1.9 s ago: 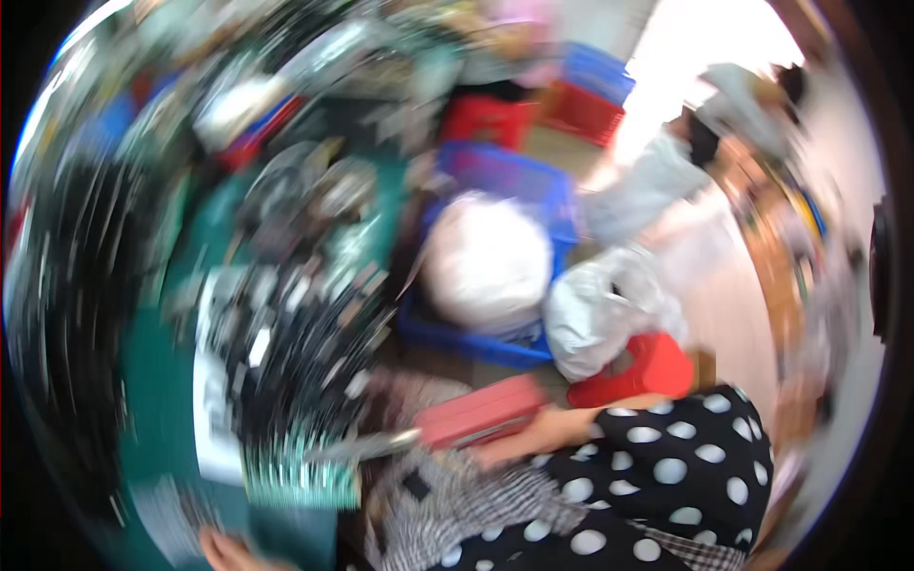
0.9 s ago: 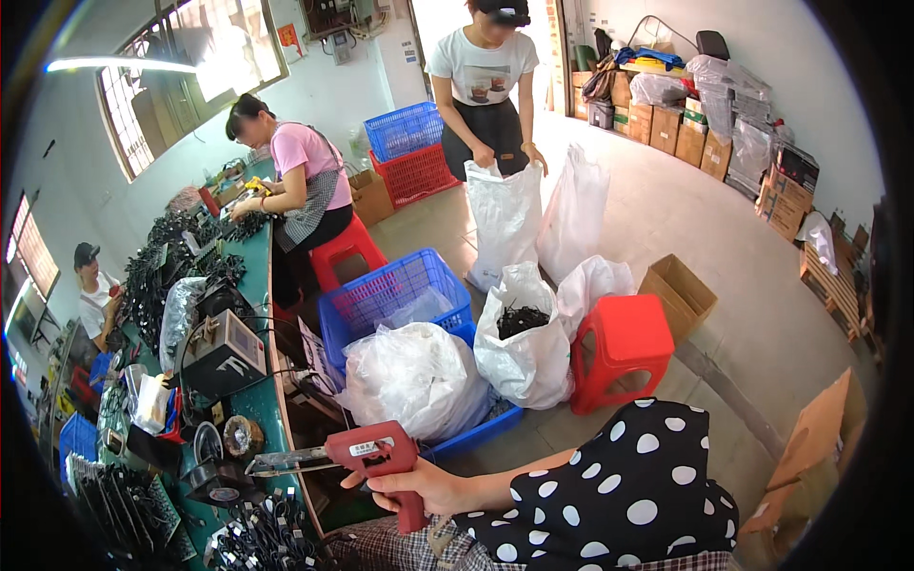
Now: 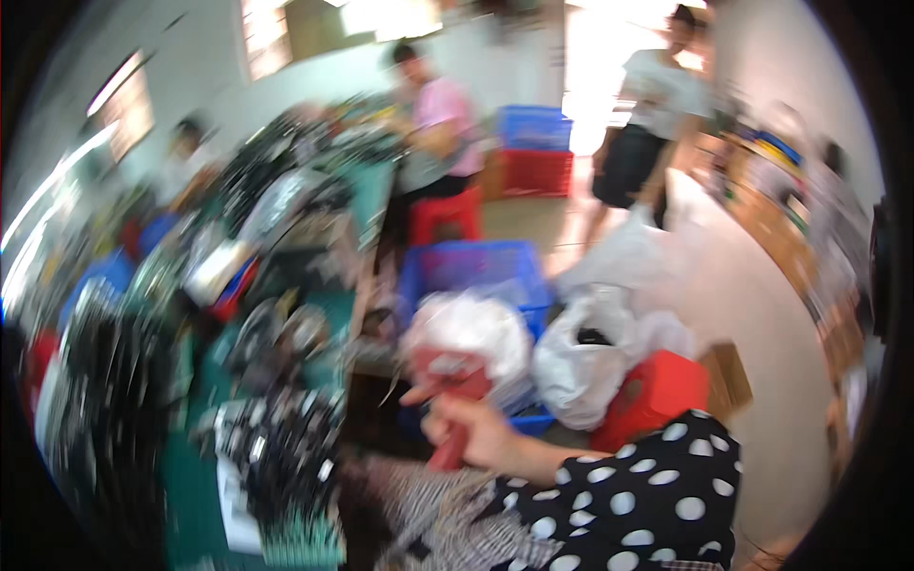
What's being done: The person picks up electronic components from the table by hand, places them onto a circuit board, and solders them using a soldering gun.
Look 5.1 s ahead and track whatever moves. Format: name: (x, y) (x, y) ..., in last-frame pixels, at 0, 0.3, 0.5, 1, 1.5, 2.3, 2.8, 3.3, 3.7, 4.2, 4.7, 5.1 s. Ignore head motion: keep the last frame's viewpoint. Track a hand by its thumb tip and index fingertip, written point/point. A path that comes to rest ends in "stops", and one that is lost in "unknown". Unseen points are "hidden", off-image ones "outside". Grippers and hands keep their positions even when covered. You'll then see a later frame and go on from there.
red soldering gun: (454, 383) (436, 349) (426, 336) (420, 380) (398, 380) (414, 386) (284, 410) (226, 468) (229, 472) (232, 473) (220, 455) (309, 358)
green circuit board with black cables: (297, 507) (297, 507) (297, 507) (297, 507) (297, 507) (313, 525) (317, 536) (313, 541) (304, 545) (316, 540) (299, 551) (269, 542)
right hand: (442, 398)/(421, 383) (447, 367)/(425, 354) (438, 352)/(413, 344) (434, 394)/(412, 392) (412, 397)/(388, 393) (431, 401)/(407, 394) (297, 424)/(277, 417) (231, 473)/(224, 476) (233, 480)/(231, 478) (234, 481)/(233, 478) (227, 453)/(216, 464) (325, 357)/(283, 356)

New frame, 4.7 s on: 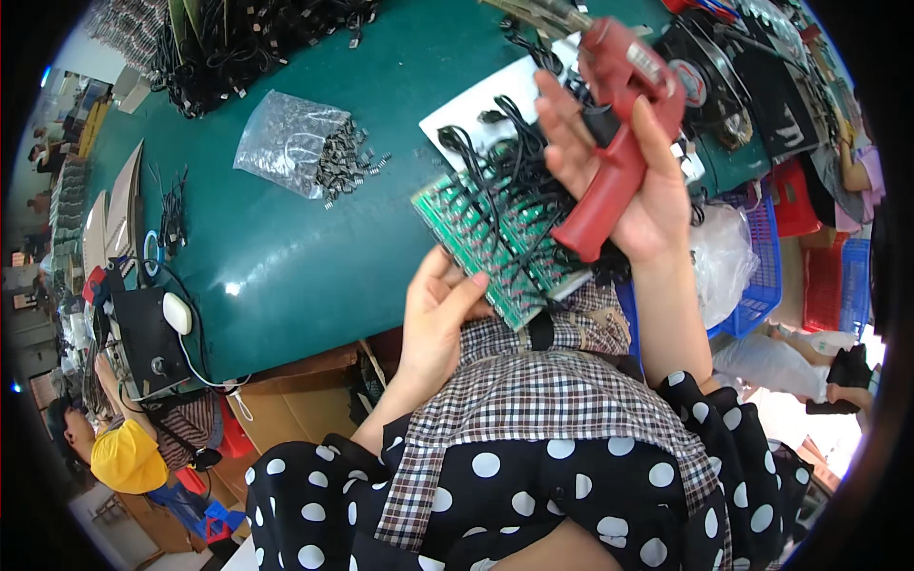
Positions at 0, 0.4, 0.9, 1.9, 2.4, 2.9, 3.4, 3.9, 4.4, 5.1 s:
red soldering gun: (624, 83) (809, 229) (792, 229) (835, 284) (847, 229) hidden (789, 323) (718, 282) (723, 302) (726, 303)
green circuit board with black cables: (507, 236) (545, 227) (207, 467) hidden hidden hidden hidden hidden hidden hidden
green circuit board with black cables: hidden hidden (552, 197) (552, 197) (546, 201) (541, 220) (548, 230) stops
left hand: (482, 275)/(482, 242) (518, 258)/(514, 188) (209, 493)/(184, 442) (350, 365)/(351, 343) (548, 307)/(559, 238) (551, 311)/(568, 264) (447, 234)/(441, 207) (407, 158)/(404, 147) (384, 141)/(381, 131) unknown
right hand: (651, 103)/(584, 70) (815, 257)/(801, 183) (791, 264)/(781, 195) (813, 287)/(830, 258) (827, 236)/(846, 211) unknown

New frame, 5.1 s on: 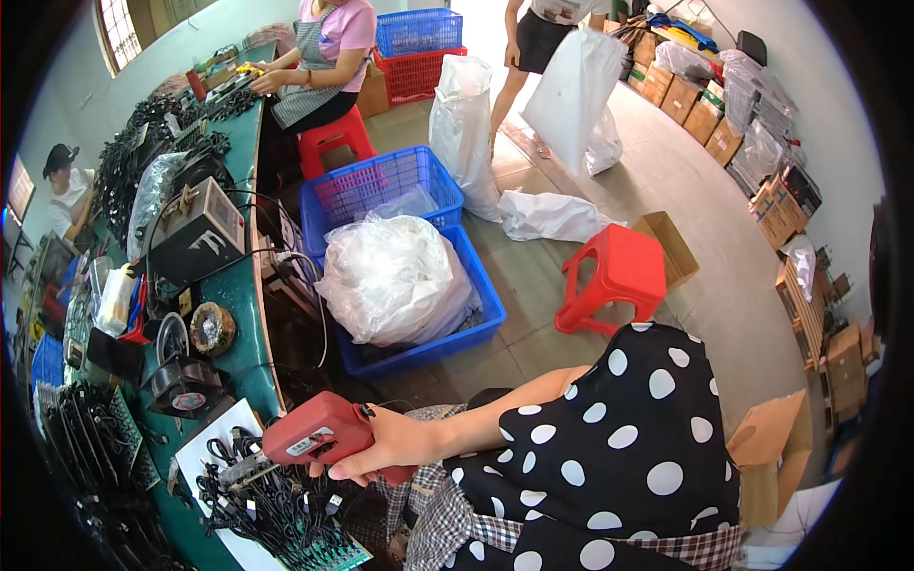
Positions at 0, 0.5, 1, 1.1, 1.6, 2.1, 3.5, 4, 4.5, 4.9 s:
red soldering gun: (314, 433) (318, 434) (337, 432) (337, 439) (345, 493) (363, 492) (378, 471) (388, 455) (381, 468) (375, 475)
right hand: (337, 474)/(309, 450) (342, 478)/(313, 452) (370, 476)/(337, 455) (381, 483)/(344, 463) (376, 529)/(371, 505) (408, 524)/(387, 512) (427, 506)/(408, 499) (436, 496)/(408, 475) (427, 505)/(403, 489) (420, 511)/(390, 495)

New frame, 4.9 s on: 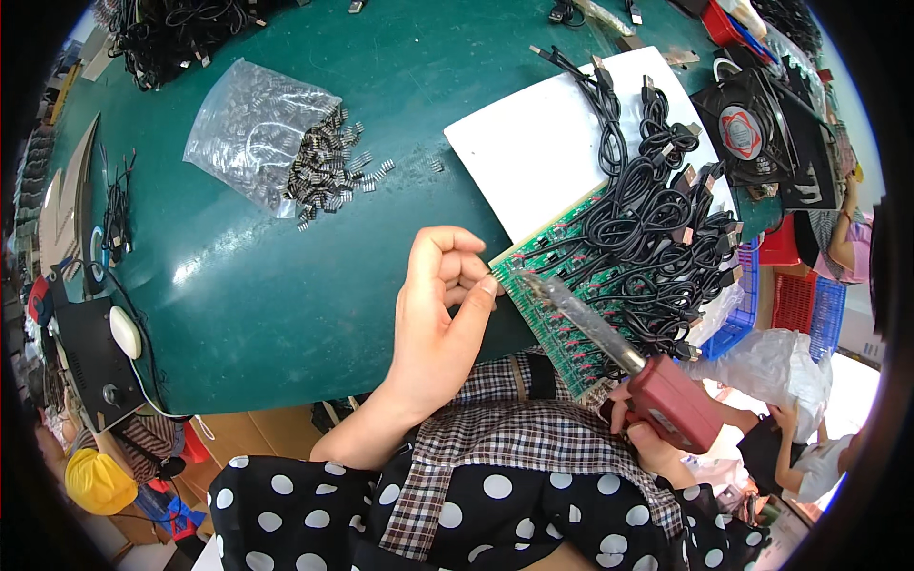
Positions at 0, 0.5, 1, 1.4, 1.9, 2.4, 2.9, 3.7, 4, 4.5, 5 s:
red soldering gun: (665, 397) (678, 391) (669, 395) (640, 377) (631, 381) (644, 379) (646, 381) (656, 381) (651, 378) (642, 365) (648, 358)
small black pin connector: (303, 226) (305, 224) (414, 280) hidden hidden hidden hidden hidden hidden hidden hidden
left hand: (489, 282)/(477, 246) (308, 235)/(293, 221) (394, 284)/(396, 272) (427, 276)/(427, 262) (419, 279)/(418, 255) (427, 279)/(426, 255) (424, 273)/(418, 236) (434, 281)/(421, 251) (461, 289)/(449, 266) (468, 289)/(458, 268) (463, 294)/(448, 263)
right hand: (611, 435)/(619, 389) (638, 431)/(632, 375) (614, 437)/(618, 390) (618, 418)/(657, 343) (606, 423)/(645, 349) (622, 426)/(635, 375) (621, 428)/(633, 380) (632, 428)/(640, 386) (629, 422)/(644, 375) (621, 417)/(639, 350) (618, 406)/(638, 347)

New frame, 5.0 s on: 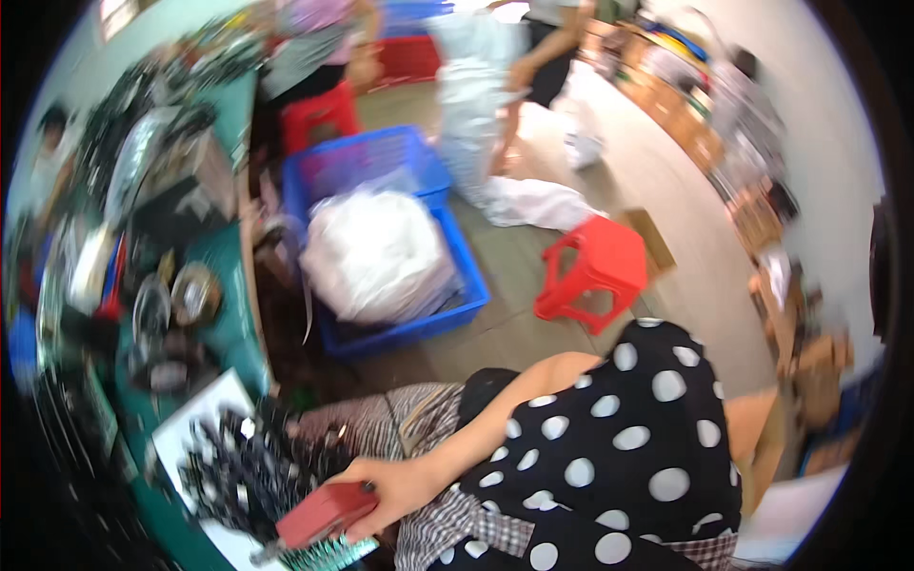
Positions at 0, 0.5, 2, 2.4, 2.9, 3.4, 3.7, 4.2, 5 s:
red soldering gun: (321, 514) (304, 512) (370, 467) (351, 478) (353, 478) (360, 466) (381, 444) (383, 446) (368, 450)
small black pin connector: hidden hidden (330, 570) outside stops
left hand: outside outside (335, 568)/outside outside outside outside outside outside outside
right hand: (355, 545)/(315, 523) (333, 543)/(324, 531) (409, 505)/(379, 477) (393, 517)/(372, 486) (402, 514)/(367, 488) (408, 504)/(369, 473) (424, 480)/(407, 472) (426, 478)/(406, 475) (413, 489)/(382, 467)

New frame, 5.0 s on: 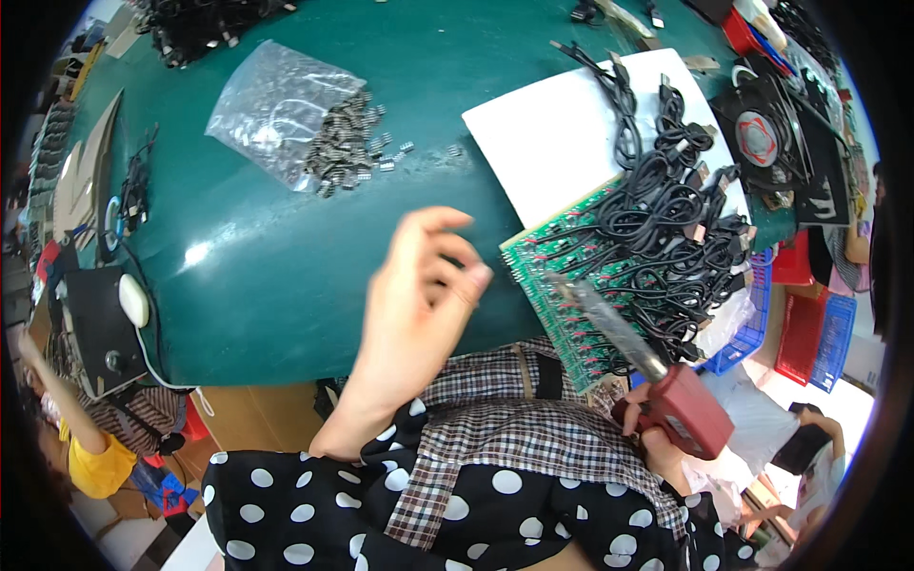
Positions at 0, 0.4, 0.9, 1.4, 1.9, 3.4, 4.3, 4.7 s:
red soldering gun: (683, 404) (687, 395) (635, 391) (644, 380) (640, 393) (666, 410) (672, 414) (682, 409)
small black pin connector: (327, 193) (330, 191) hidden hidden hidden (519, 289) stops
left hand: (463, 266)/(445, 221) (333, 203)/(321, 194) (329, 203)/(326, 198) (327, 200)/(322, 187) (469, 293)/(461, 254) (515, 292)/(498, 263) (503, 288)/(487, 250) (357, 235)/(344, 202)
right hand: (632, 440)/(638, 391) (650, 436)/(647, 376) (612, 424)/(645, 355) (612, 420)/(661, 352) (607, 428)/(624, 377) (610, 440)/(615, 412) (612, 443)/(618, 417) (635, 443)/(636, 397)

